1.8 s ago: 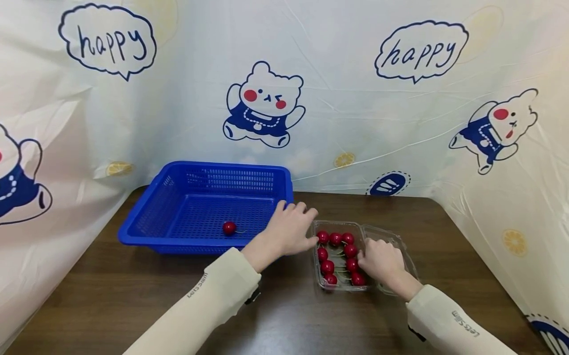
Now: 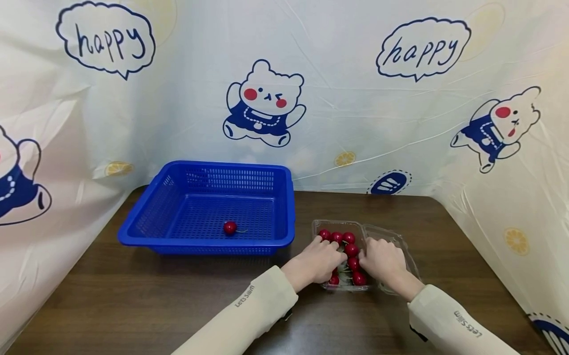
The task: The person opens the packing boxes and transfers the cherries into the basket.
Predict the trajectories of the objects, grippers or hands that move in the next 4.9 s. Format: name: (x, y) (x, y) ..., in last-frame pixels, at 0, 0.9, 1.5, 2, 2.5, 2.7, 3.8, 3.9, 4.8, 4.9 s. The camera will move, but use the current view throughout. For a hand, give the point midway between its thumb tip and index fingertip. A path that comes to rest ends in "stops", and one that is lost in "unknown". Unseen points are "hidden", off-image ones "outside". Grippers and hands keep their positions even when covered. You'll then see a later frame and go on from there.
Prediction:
red cherry with stem: hidden hidden hidden hidden hidden hidden hidden (329, 231) (297, 209) (293, 208)
left hand: (329, 268) (328, 271) (329, 270) (330, 268) (331, 266) (332, 264) (325, 235) (323, 232) (293, 212) (290, 210)

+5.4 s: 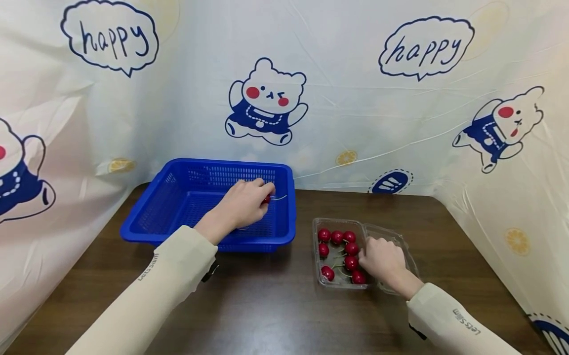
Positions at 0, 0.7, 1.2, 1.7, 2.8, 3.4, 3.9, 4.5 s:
red cherry with stem: (267, 198) (242, 199) (224, 202) (218, 209) (217, 217) hidden hidden hidden
left hand: (263, 200) (237, 200) (216, 203) (211, 207) (207, 214) (212, 206) (225, 198) (255, 192)

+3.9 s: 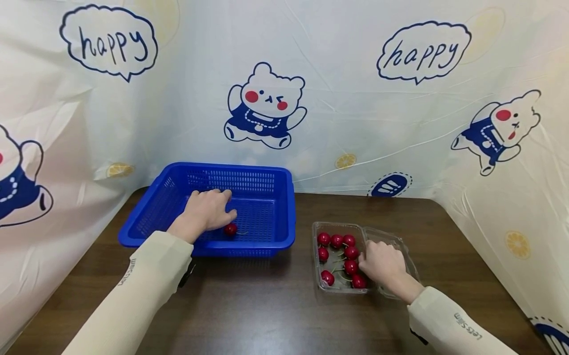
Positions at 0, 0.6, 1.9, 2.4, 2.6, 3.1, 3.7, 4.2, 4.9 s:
left hand: (224, 202) (254, 196) (316, 231) (327, 256) (330, 260) (328, 269) (324, 274) stops

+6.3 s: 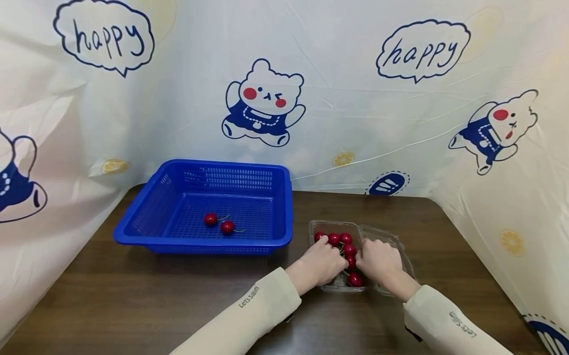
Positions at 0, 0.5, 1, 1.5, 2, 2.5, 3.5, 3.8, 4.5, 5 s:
red cherry with stem: hidden hidden hidden hidden (319, 221) (297, 209) (252, 196) (240, 200) (220, 209) (215, 218)
left hand: (329, 270) (330, 269) (330, 260) (321, 239) (311, 226) (292, 213) (248, 202) (237, 205) (216, 215) (210, 224)

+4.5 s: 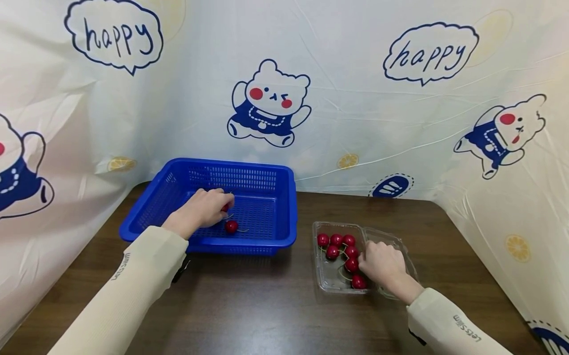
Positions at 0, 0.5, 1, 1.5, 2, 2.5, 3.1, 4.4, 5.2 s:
red cherry with stem: (225, 208) (220, 217) (221, 220) (220, 227) stops
left hand: (220, 214) (214, 223) (216, 224) (218, 220) (220, 214) (234, 211) (261, 207) (321, 229) (333, 252)

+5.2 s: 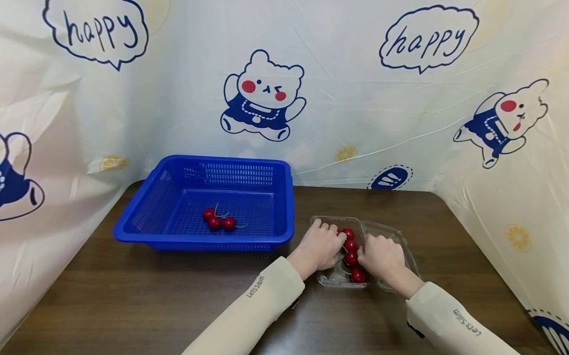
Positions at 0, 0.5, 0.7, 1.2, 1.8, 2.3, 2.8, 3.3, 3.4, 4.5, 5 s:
red cherry with stem: hidden hidden hidden hidden hidden hidden hidden hidden hidden (336, 229) (326, 211)
left hand: (331, 248) (330, 252) (330, 253) (329, 254) (328, 256) (327, 258) (328, 255) (332, 255) (332, 256) (330, 232) (323, 214)

